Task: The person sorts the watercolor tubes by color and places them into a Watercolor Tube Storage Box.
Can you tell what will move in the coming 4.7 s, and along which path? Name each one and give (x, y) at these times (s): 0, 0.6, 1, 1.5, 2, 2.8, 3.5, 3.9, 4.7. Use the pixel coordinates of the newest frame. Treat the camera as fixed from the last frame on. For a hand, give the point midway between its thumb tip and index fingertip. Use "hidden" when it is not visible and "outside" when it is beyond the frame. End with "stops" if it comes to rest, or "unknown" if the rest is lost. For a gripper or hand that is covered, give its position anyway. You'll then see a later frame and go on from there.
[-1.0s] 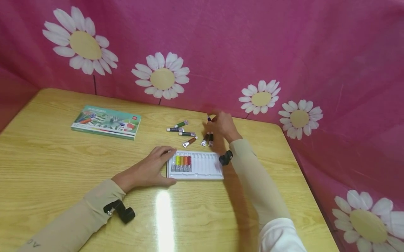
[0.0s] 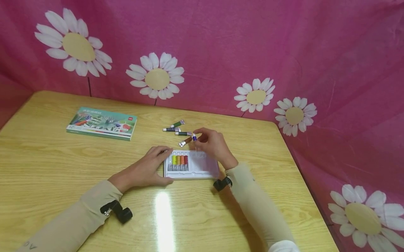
purple watercolor tube: (194, 139) (191, 152) (190, 155) (190, 157) (190, 158) stops
right hand: (196, 138) (193, 151) (192, 154) (191, 155) (191, 157) (191, 156) (194, 153) (194, 143) (180, 132)

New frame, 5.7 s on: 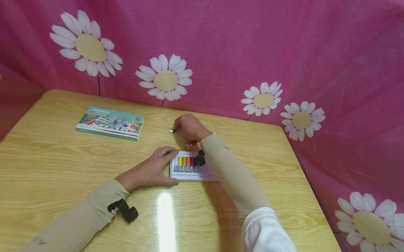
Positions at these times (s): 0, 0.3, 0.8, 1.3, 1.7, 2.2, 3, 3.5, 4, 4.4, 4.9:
dark blue watercolor tube: (175, 131) (174, 131) (174, 130) (178, 127) (184, 128) (191, 136) (201, 151) (200, 157) stops
right hand: (180, 129) (180, 130) (176, 130) (180, 127) (184, 129) (191, 138) (201, 150) (201, 155) stops

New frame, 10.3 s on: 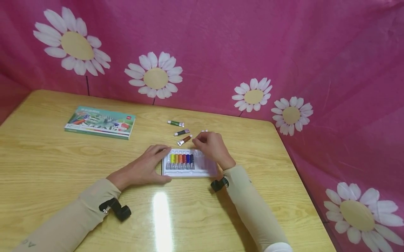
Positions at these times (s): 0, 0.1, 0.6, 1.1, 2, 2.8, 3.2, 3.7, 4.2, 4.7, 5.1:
light green watercolor tube: (175, 123) (175, 123) (175, 123) (175, 123) (173, 123) (174, 124) (175, 125) (175, 124) (179, 125) (189, 134) (198, 141)
right hand: (196, 141) (194, 138) (190, 128) (183, 123) (176, 125) (179, 124) (178, 126) (176, 124) (180, 125) (189, 133) (197, 141)

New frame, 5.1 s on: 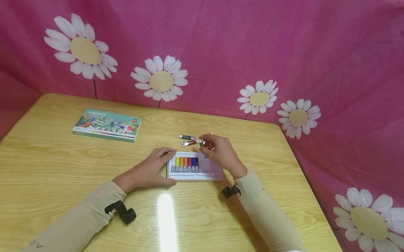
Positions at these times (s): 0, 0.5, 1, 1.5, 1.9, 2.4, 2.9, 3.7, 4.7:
light green watercolor tube: (203, 143) (204, 151) (202, 158) (200, 159) (200, 160) stops
right hand: (202, 143) (205, 151) (203, 157) (202, 157) (202, 157) (202, 158) (201, 158) (205, 155) (190, 136)

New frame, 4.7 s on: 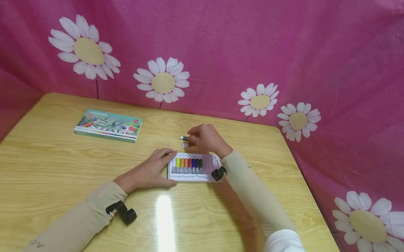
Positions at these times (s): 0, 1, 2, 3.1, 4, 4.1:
dark green watercolor tube: (186, 138) (186, 138) (184, 138) (185, 133) (205, 141) (206, 143)
right hand: (190, 137) (187, 139) (186, 139) (187, 134) (204, 140) (206, 143)

